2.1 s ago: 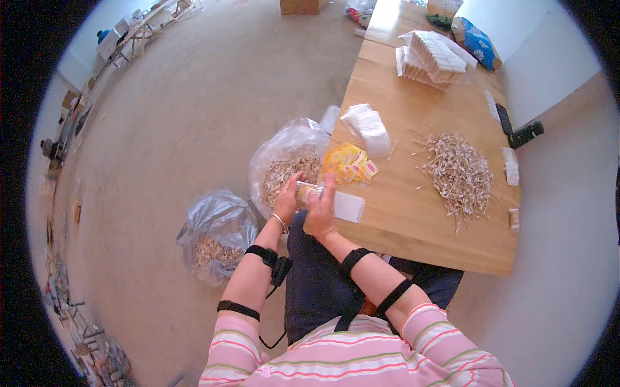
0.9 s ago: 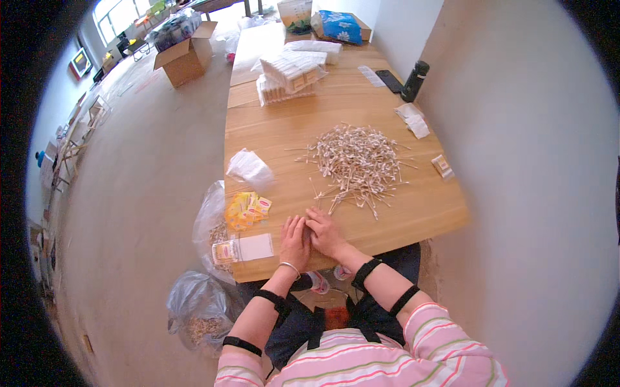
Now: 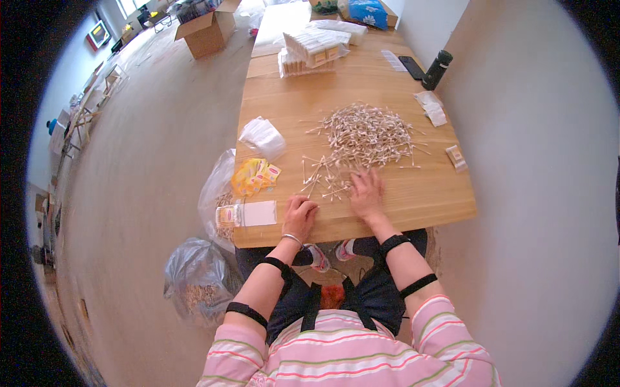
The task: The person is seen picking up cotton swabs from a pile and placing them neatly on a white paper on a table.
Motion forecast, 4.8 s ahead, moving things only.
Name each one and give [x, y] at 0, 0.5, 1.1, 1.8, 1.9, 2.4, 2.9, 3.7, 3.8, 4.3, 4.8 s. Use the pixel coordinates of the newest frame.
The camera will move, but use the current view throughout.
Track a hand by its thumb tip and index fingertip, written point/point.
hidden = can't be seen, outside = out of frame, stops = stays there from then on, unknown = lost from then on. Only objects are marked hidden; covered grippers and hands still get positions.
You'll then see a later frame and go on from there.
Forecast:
small bunch of cotton swabs: [327, 182] [318, 179] [306, 180] [317, 190] [317, 195] [319, 196] [316, 204] [319, 200] [319, 200] [320, 201] [316, 205]
left hand: [316, 209]/[313, 205] [306, 183]/[304, 176] [301, 183]/[297, 178] [307, 197]/[305, 194] [309, 200]/[306, 195] [311, 205]/[309, 199] [313, 211]/[312, 201] [312, 208]/[312, 199] [312, 207]/[311, 200] [311, 207]/[311, 204] [316, 211]/[312, 195]
right hand: [351, 189]/[351, 174] [344, 195]/[343, 182] [316, 189]/[317, 186] [335, 201]/[332, 199] [334, 202]/[331, 200] [334, 185]/[329, 180] [338, 187]/[337, 186] [335, 201]/[328, 191] [335, 201]/[329, 193] [358, 198]/[355, 195] [326, 202]/[321, 195]

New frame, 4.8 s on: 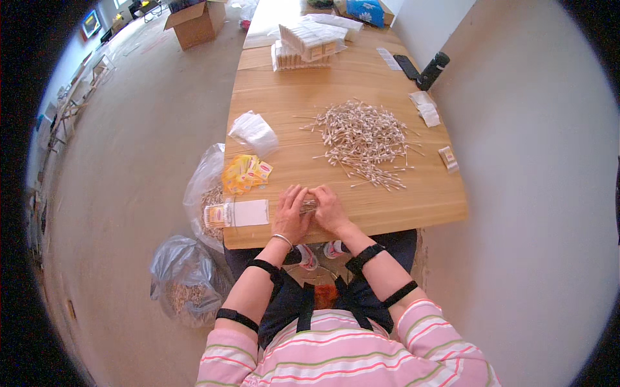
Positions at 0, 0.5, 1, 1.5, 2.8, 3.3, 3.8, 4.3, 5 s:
left hand: [308, 210]/[305, 193] [309, 214]/[308, 201] [310, 214]/[304, 192] [309, 217]/[307, 197] [282, 198]/[282, 185] [282, 196]/[279, 183] [286, 196]/[284, 183] stops
right hand: [318, 201]/[312, 193] [348, 188]/[349, 184] [317, 198]/[316, 195] [323, 194]/[318, 185] [304, 218]/[311, 185] [311, 211]/[324, 184] [302, 215]/[315, 185] [306, 217]/[310, 191] [301, 229]/[307, 197]

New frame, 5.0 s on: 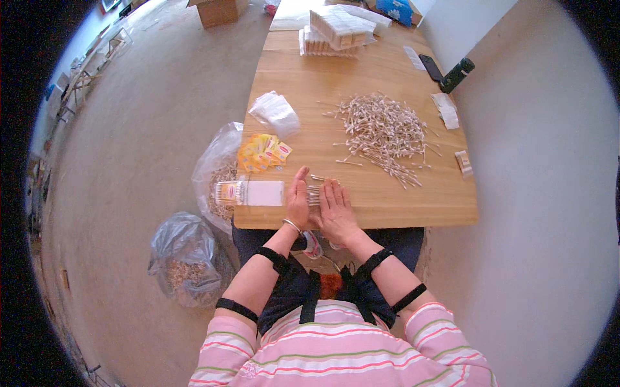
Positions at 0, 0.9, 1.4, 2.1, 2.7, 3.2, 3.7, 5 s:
left hand: [301, 178]/[304, 167] [300, 178]/[303, 167] [300, 178]/[302, 167] [299, 179]/[303, 167] [301, 180]/[303, 168] [299, 179]/[303, 168] [299, 178]/[303, 168] [319, 226]/[314, 201]
right hand: [316, 214]/[326, 183] [333, 188]/[333, 171] [326, 193]/[324, 177] [330, 196]/[333, 176] [347, 170]/[348, 167] [337, 182]/[337, 170] [318, 200]/[332, 176] unknown

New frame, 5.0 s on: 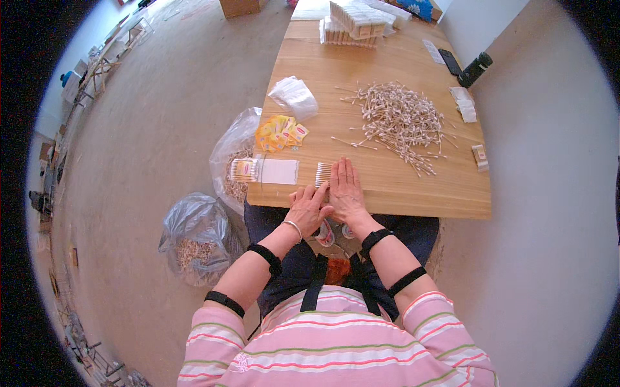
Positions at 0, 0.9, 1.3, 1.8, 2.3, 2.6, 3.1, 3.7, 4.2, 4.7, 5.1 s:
small bunch of cotton swabs: [327, 175] [327, 175] [327, 175] [327, 175] [329, 175] [329, 176] [327, 178] [321, 180] [284, 175] stops
left hand: [330, 209]/[327, 184] [332, 203]/[325, 178] [334, 200]/[325, 176] [335, 196]/[325, 175] [333, 191]/[324, 171] [323, 195]/[322, 167] [319, 190]/[321, 168] [308, 167]/[309, 156] [265, 162]/[272, 153] [269, 161]/[275, 152] [240, 164]/[233, 152]

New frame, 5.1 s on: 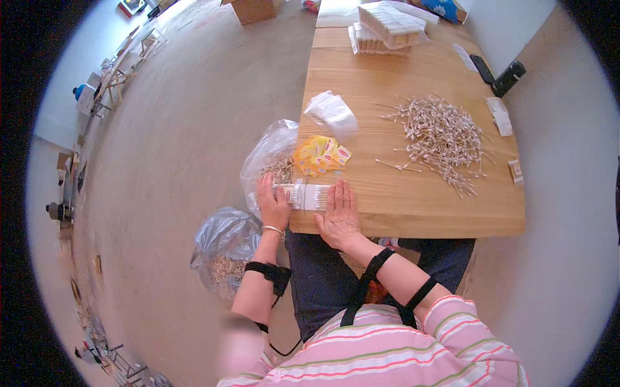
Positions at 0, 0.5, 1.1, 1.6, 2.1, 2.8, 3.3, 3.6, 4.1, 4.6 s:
small bunch of cotton swabs: [326, 197] [311, 197] [313, 194] hidden hidden hidden hidden hidden hidden hidden
small bunch of cotton swabs: hidden hidden hidden hidden hidden [449, 184] [447, 185] [393, 196] [391, 196] [389, 201]
left hand: [279, 187]/[271, 173] [281, 185]/[286, 179] [277, 180]/[282, 173] [279, 182]/[287, 174] [279, 184]/[281, 177] [380, 203]/[384, 192] [380, 206]/[382, 202] [381, 206]/[383, 198] [381, 205]/[377, 185] [383, 207]/[384, 189]
right hand: [316, 216]/[335, 185] [302, 216]/[320, 185] [309, 196]/[322, 172] [300, 190]/[304, 170] [305, 189]/[304, 170] [391, 208]/[388, 202] [444, 193]/[446, 187] [400, 195]/[399, 191] [407, 189]/[406, 185] [421, 188]/[419, 177]

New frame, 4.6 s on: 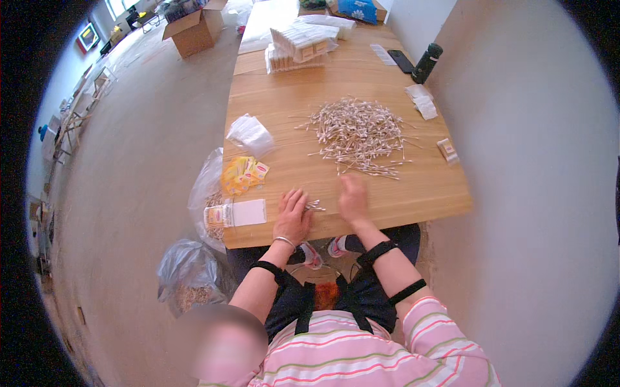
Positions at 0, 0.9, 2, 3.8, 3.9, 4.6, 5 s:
small bunch of cotton swabs: [313, 205] [311, 201] [294, 201] [306, 204] [306, 204] [301, 209] [300, 205]
left hand: [309, 212]/[306, 195] [312, 213]/[307, 196] [298, 208]/[278, 185] [306, 211]/[295, 189] [305, 211]/[295, 188] [288, 205]/[283, 186] [284, 202]/[282, 186]
right hand: [345, 187]/[341, 176] [323, 196]/[319, 192] [299, 195]/[300, 186] [320, 194]/[319, 189] [319, 195]/[318, 190] [303, 230]/[309, 198] unknown

